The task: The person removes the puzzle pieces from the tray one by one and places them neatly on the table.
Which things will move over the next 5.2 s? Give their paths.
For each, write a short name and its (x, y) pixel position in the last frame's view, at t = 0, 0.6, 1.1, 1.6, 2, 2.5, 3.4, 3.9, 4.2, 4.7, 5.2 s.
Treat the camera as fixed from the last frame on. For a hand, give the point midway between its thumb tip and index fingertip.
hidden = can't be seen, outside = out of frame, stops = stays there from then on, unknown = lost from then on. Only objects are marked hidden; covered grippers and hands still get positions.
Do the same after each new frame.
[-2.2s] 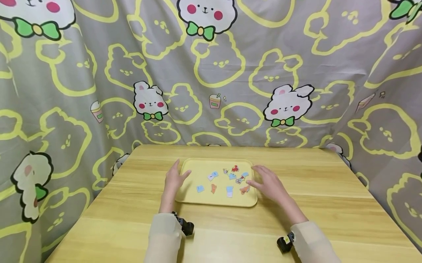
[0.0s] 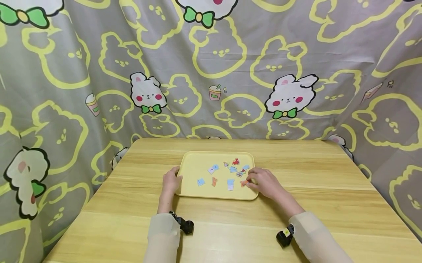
orange puzzle piece: (245, 183) (245, 183) (244, 182) (244, 182) (244, 181) (245, 175) (251, 173) (256, 172) (260, 172) (266, 171) (272, 171)
right hand: (248, 184) (247, 185) (247, 185) (248, 186) (247, 185) (247, 178) (253, 176) (258, 176) (262, 176) (269, 175) (276, 175)

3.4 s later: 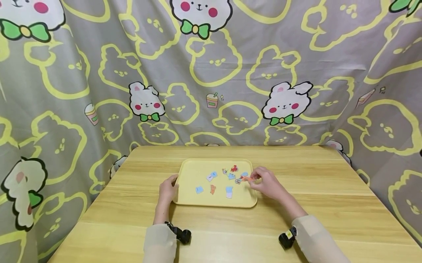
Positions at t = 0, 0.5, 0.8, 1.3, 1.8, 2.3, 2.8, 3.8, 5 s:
orange puzzle piece: (249, 179) (254, 178) (258, 178) (264, 177) (270, 177) (271, 178) (271, 181) (272, 184) (270, 185)
right hand: (251, 182) (256, 182) (260, 181) (267, 181) (274, 181) (274, 181) (275, 184) (274, 187) (274, 183)

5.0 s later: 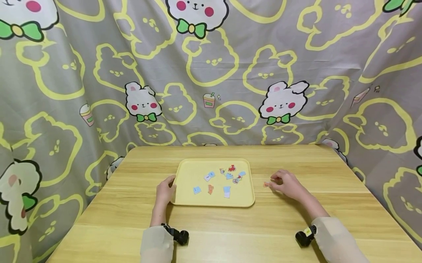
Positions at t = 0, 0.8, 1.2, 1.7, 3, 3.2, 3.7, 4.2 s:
right hand: (271, 183) (263, 180) (256, 179) (249, 179) (239, 178) stops

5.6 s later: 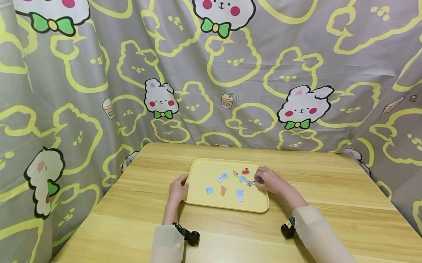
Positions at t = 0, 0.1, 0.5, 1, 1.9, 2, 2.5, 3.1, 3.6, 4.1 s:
long blue and red puzzle piece: (255, 182) (255, 182) (255, 182) (256, 180) (259, 176) (259, 176) (262, 177) (270, 178) (277, 179) (285, 182)
right hand: (256, 184) (256, 184) (257, 184) (257, 182) (259, 178) (259, 179) (262, 179) (269, 181) (276, 183) (284, 184)

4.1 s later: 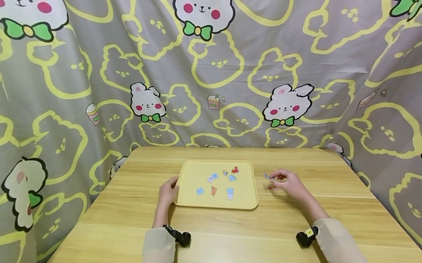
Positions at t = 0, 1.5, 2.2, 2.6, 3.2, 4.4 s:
long blue and red puzzle piece: (272, 178) (295, 183) (294, 189) stops
right hand: (271, 181) (297, 184) (296, 191) (297, 192) (295, 192) (289, 189)

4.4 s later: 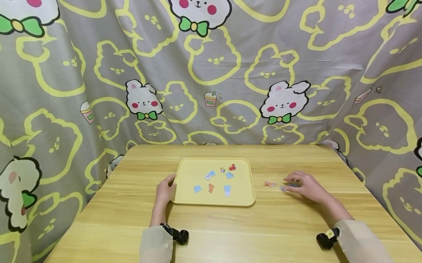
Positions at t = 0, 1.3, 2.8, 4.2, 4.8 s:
right hand: (286, 186) (265, 183) (236, 187) (226, 193) (226, 193)

